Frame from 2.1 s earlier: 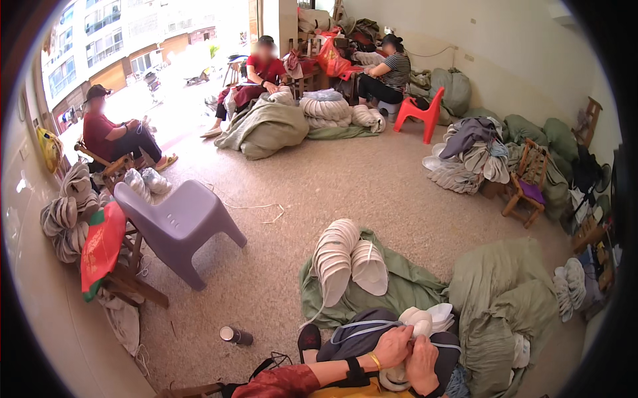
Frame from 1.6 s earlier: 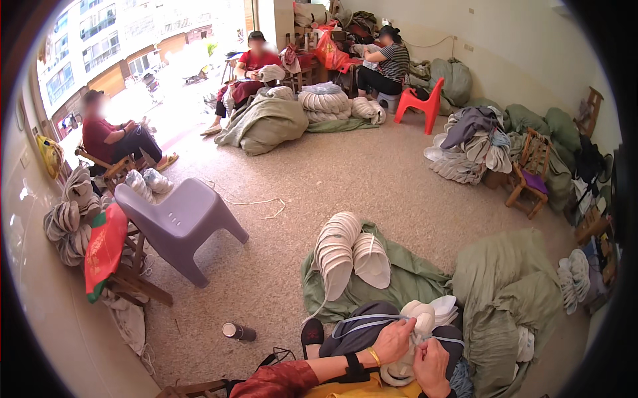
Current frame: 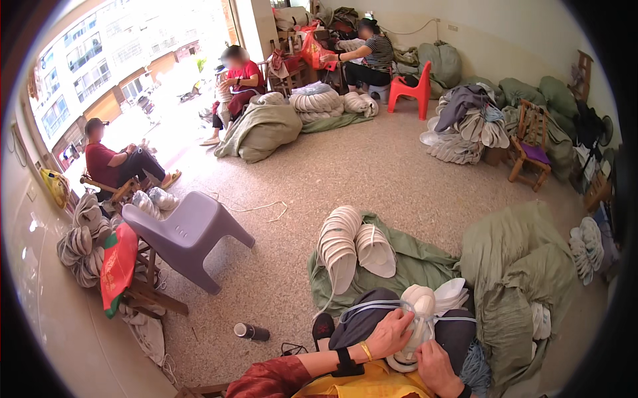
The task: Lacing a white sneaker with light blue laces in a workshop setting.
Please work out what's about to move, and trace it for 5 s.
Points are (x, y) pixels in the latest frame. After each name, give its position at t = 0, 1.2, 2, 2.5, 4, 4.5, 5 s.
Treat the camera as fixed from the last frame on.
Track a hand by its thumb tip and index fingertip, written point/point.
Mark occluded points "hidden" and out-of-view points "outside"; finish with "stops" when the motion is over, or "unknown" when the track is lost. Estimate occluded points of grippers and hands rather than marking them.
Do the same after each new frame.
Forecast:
light blue shoelace: (417, 318) (420, 320) (424, 327) (426, 328) (429, 326) (428, 327) (425, 314)
left hand: (410, 328)/(409, 318) (406, 332)/(411, 319) (418, 349)/(419, 344) (422, 342)/(420, 338) (429, 336)/(426, 337) (429, 335)/(428, 334) (423, 322)/(420, 324)
right hand: (416, 353)/(420, 350) (417, 354)/(421, 350) (432, 348)/(436, 347) (430, 343)/(434, 338) (438, 328)/(435, 324) (436, 327)/(434, 323) (435, 311)/(430, 308)

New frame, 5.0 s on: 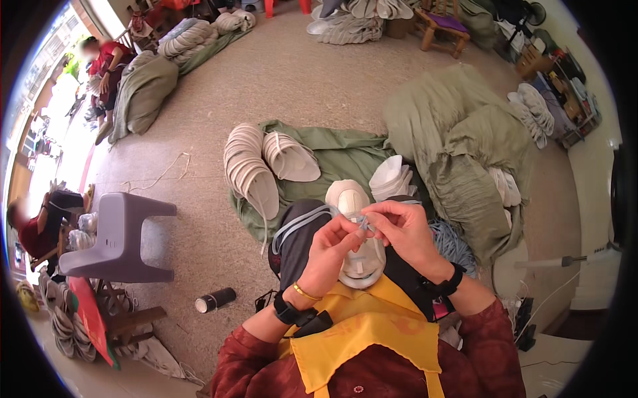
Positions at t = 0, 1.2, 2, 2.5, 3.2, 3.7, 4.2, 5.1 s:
light blue shoelace: (359, 221) (366, 221) (367, 220) (367, 221) (358, 236) (354, 244) (387, 187) (385, 176)
left hand: (360, 231)/(358, 234) (368, 227)/(366, 228) (372, 229)/(368, 230) (363, 229)/(356, 219) (364, 225)/(356, 207) (368, 228)/(360, 205) (361, 227)/(351, 204) (346, 212)/(347, 202)
right hand: (370, 214)/(363, 211) (368, 221)/(369, 220) (371, 225)/(373, 225) (379, 210)/(380, 216) (364, 239)/(369, 240) (378, 212)/(387, 221) outside unknown

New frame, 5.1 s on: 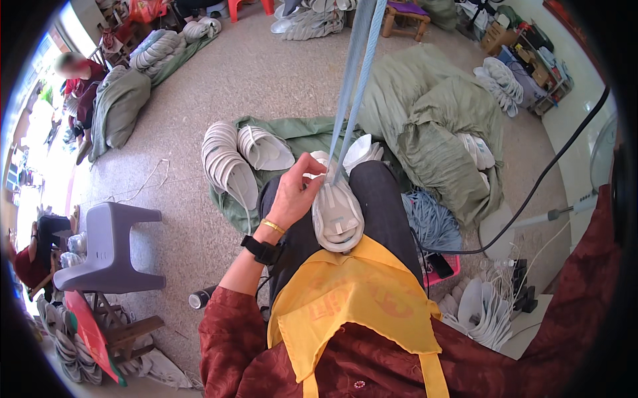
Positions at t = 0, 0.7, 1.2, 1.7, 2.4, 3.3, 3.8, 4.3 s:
light blue shoelace: (345, 129) (352, 193) (313, 212) (326, 193) stops
left hand: (319, 179)/(318, 169) (299, 228)/(288, 225) (233, 250)/(228, 259) (272, 214)/(268, 209) (310, 192)/(310, 184) (312, 189)/(307, 184) stops
right hand: (549, 17)/(538, 20) (493, 127)/(489, 115) (387, 224)/(387, 218) (348, 186)/(344, 175) (342, 181)/(338, 176) (337, 178)/(335, 177) (336, 180)/(332, 180) (351, 190)/(357, 187)

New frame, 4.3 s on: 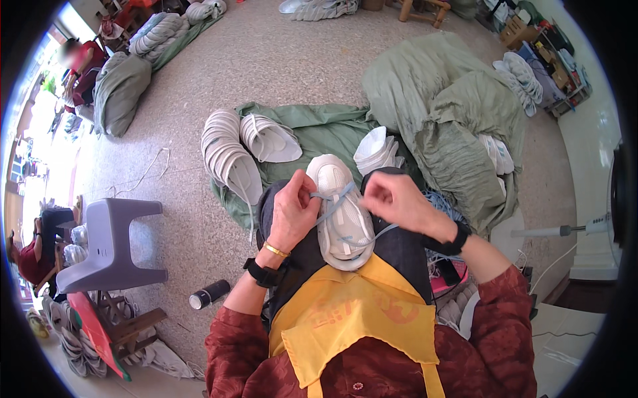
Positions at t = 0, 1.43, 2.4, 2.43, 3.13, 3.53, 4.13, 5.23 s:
light blue shoelace: (334, 201) (344, 204) (337, 204) (337, 204) (333, 207) (322, 198) (334, 202) (340, 200)
left hand: (314, 198)/(310, 190) (324, 211)/(316, 207) (317, 235)/(308, 231) (314, 240)/(304, 235) (307, 231)/(296, 228) (307, 200)/(295, 199) (299, 240)/(292, 236) (153, 263)/(151, 264)
right hand: (363, 203)/(371, 199) (422, 228)/(429, 227) (355, 192)/(357, 188) (355, 194)/(358, 189) (354, 214)/(356, 210) (341, 206)/(343, 202) (388, 214)/(389, 212) (512, 193)/(508, 190)

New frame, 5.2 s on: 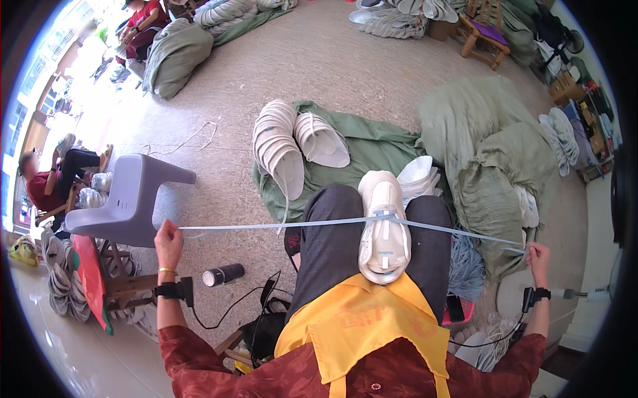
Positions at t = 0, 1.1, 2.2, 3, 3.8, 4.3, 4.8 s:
left hand: (176, 229)/(174, 229) (148, 202)/(148, 203) (356, 225)/(351, 224) (361, 216)/(355, 216) (362, 217)/(357, 216) (364, 219)/(360, 212) (366, 217)/(362, 214)
right hand: (530, 246)/(528, 243) (543, 246)/(540, 255) (404, 210)/(398, 201) (401, 213)/(404, 209) (399, 221)/(404, 213) (404, 221)/(404, 216) (402, 230)/(399, 224)

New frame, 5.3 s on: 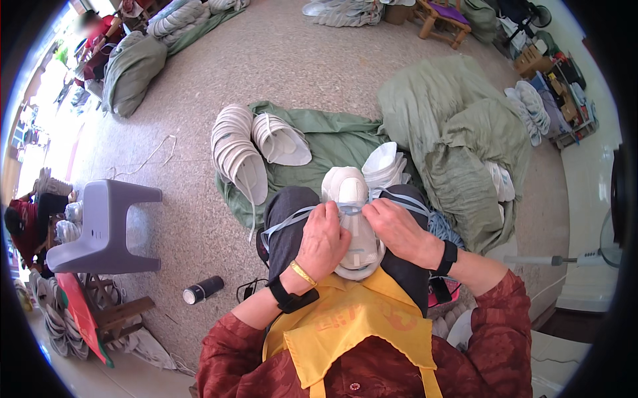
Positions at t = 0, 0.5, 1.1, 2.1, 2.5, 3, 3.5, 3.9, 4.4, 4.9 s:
light blue shoelace: (349, 208) (341, 203) (340, 203) (344, 206) (336, 203) (372, 209) (353, 209) (347, 215) (352, 211) (356, 211)
left hand: (339, 228)/(335, 212) (336, 229)/(331, 214) (335, 225)/(332, 213) (328, 222)/(330, 209) (328, 222)/(329, 207) (355, 217)/(355, 206) (298, 223)/(296, 233) (166, 245)/(170, 255) (322, 207)/(315, 197) (339, 221)/(332, 220)
right hand: (377, 223)/(371, 215) (350, 224)/(352, 220) (340, 221)/(345, 215) (355, 219)/(358, 213) (338, 216)/(342, 213) (405, 218)/(411, 216) (448, 214)/(451, 221) (507, 219)/(504, 221) (384, 213)/(385, 208) (377, 218)/(379, 217)

